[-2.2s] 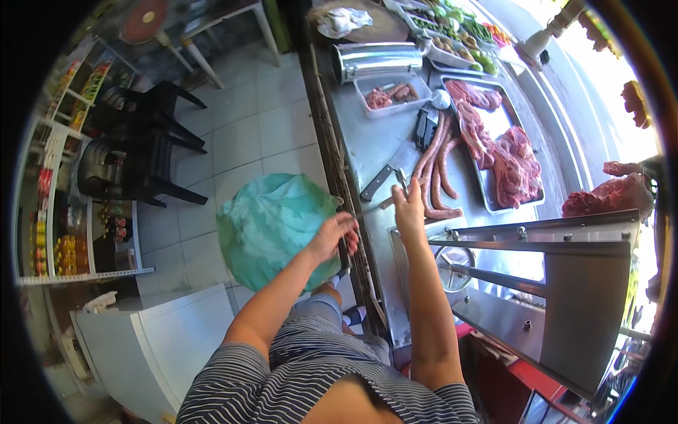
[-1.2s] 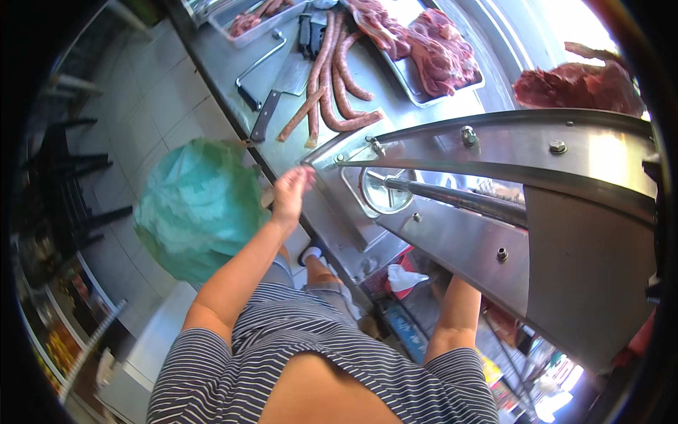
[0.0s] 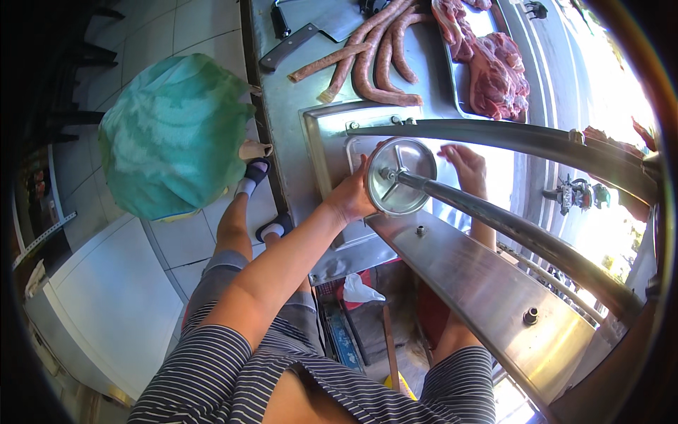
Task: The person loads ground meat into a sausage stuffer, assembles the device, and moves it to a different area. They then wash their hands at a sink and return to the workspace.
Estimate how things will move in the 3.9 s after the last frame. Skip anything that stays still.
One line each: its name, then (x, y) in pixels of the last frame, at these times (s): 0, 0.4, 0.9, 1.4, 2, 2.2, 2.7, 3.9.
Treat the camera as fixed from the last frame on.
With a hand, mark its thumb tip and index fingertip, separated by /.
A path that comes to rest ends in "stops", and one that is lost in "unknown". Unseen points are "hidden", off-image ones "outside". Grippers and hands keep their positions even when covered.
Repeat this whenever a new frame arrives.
left hand: (359, 151)/(392, 154) (397, 182)/(408, 154) (367, 148)/(403, 156) (376, 161)/(402, 152) (378, 151)/(401, 149) (372, 154)/(398, 151) (371, 145)/(403, 152) (377, 150)/(403, 157)
right hand: (445, 154)/(440, 155) (431, 164)/(431, 166) (441, 140)/(437, 138) (440, 180)/(437, 180) (425, 135)/(423, 138) (437, 177)/(436, 181) unknown

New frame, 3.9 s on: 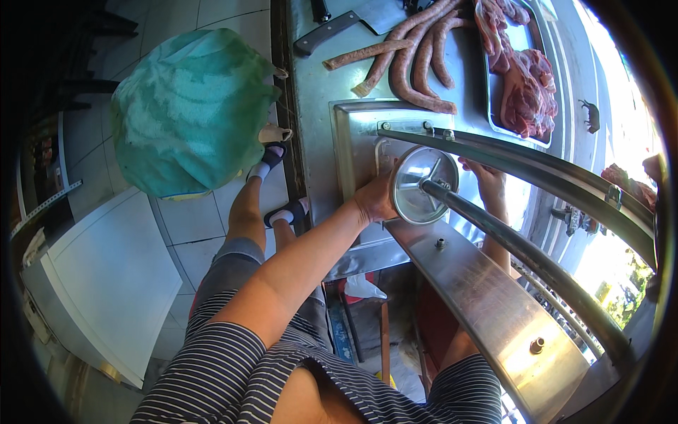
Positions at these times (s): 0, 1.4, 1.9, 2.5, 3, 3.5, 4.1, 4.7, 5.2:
round steel piston plate: (425, 184) (424, 186) (419, 189) (342, 190) (264, 226) (131, 223) (72, 232) (52, 173) hidden
left hand: (407, 159)/(431, 169) (426, 161)/(451, 161) (416, 159)/(439, 164) (329, 165)/(358, 165) (260, 177)/(299, 186) (119, 167)/(136, 162) (56, 212)/(68, 190) (41, 175)/(51, 150) unknown
right hand: (470, 158)/(467, 155) (472, 174)/(471, 170) (483, 169)/(482, 165) (462, 264)/(457, 264) (352, 286)/(352, 281) (405, 198)/(406, 200) (364, 205)/(361, 204) (216, 130)/(218, 130) (173, 85)/(176, 84)

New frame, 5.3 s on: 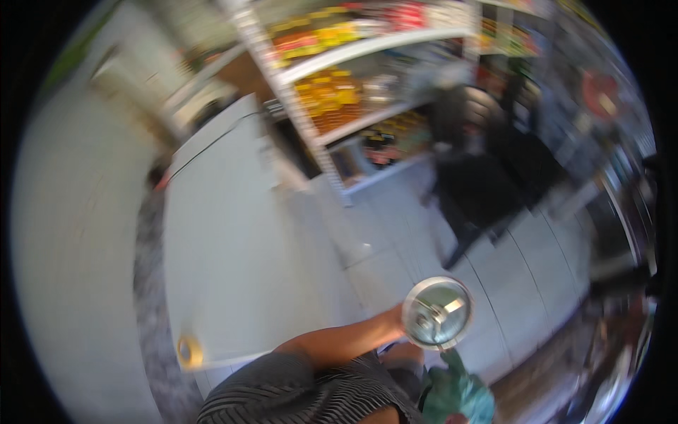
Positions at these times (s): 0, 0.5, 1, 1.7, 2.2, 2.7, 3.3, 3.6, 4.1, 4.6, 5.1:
round steel piston plate: (436, 313) (532, 279) (613, 309) (602, 408) hidden hidden outside hidden hidden hidden outside
left hand: (435, 306)/(453, 307) (538, 250)/(551, 266) (609, 323)/(614, 324) unknown
right hand: (446, 418)/(446, 419) (488, 420)/(485, 419) outside unknown

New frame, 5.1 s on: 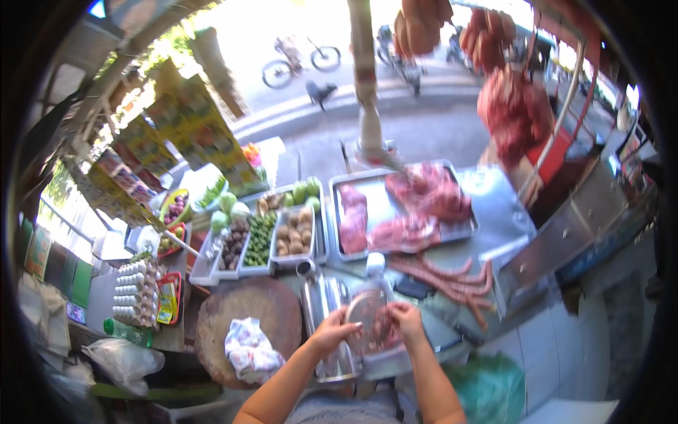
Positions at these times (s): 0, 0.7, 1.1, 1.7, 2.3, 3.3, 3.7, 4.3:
round steel piston plate: (370, 321) (366, 331) (361, 331) (362, 330) (358, 333) (354, 332) (352, 330) (359, 319)
left hand: (358, 322)/(361, 312) (349, 320)/(355, 316) (342, 322)/(347, 317) (346, 321)/(352, 317) (341, 326)/(346, 322) (338, 326)/(343, 321) (337, 324)/(343, 322) (346, 316)/(354, 313)
right hand: (390, 306)/(387, 305) (384, 306)/(382, 304) (386, 317)/(385, 315) (388, 311)/(384, 308) (384, 313)/(380, 310) (389, 311)/(386, 310) (386, 317)/(379, 308) (357, 322)/(353, 309)

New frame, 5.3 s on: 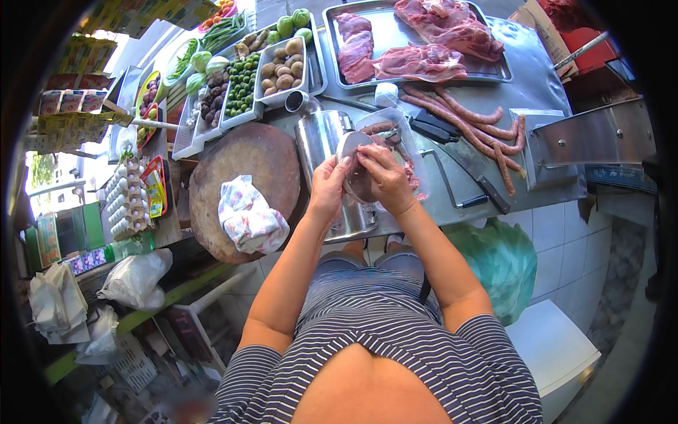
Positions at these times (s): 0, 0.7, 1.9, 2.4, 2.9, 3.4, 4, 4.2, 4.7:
left hand: (346, 159)/(355, 156) (353, 163)/(361, 158) (347, 172)/(354, 164) (353, 175)/(359, 166) (342, 172)/(349, 165) (344, 158)/(347, 153) (341, 158)/(346, 148) (337, 157)/(341, 147) (332, 159)/(336, 152)
right hand: (368, 172)/(360, 157) (384, 155)/(378, 142) (389, 159)/(384, 155) (392, 161)/(391, 160) (398, 166)/(397, 167) (380, 175)/(372, 169) (389, 177)/(380, 165) (403, 179)/(397, 169) (399, 182)/(391, 169)

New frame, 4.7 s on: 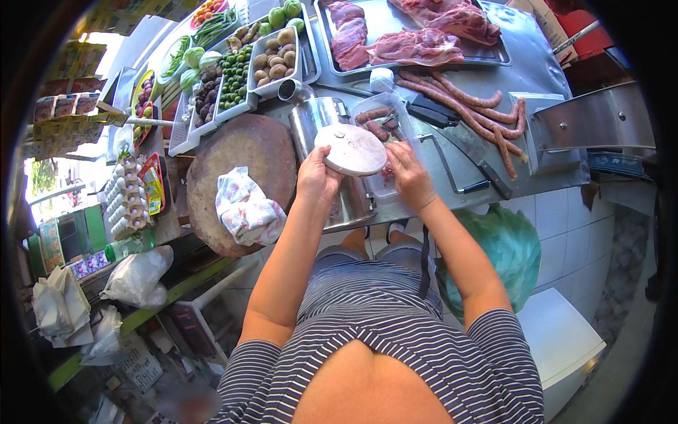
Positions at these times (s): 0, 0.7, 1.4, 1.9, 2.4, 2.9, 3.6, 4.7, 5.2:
round steel piston plate: (351, 149) (359, 147) (358, 143) (326, 165) (349, 174) (379, 163) (388, 165) (387, 173) (391, 175)
left hand: (327, 146)/(332, 139) (337, 145)/(340, 133) (335, 146)/(338, 137) (299, 172)/(306, 158) (344, 204)/(347, 185) (361, 196)/(361, 167) (370, 165)/(373, 149) (372, 171)/(376, 157) (375, 171)/(376, 149)
right hand: (397, 168)/(388, 154) (388, 138)/(386, 137) (388, 162)/(387, 157) (391, 153)/(397, 141) (395, 160)/(389, 148) (409, 166)/(404, 142) (428, 128)/(422, 131) (431, 144)/(434, 152) (442, 139)/(435, 150)

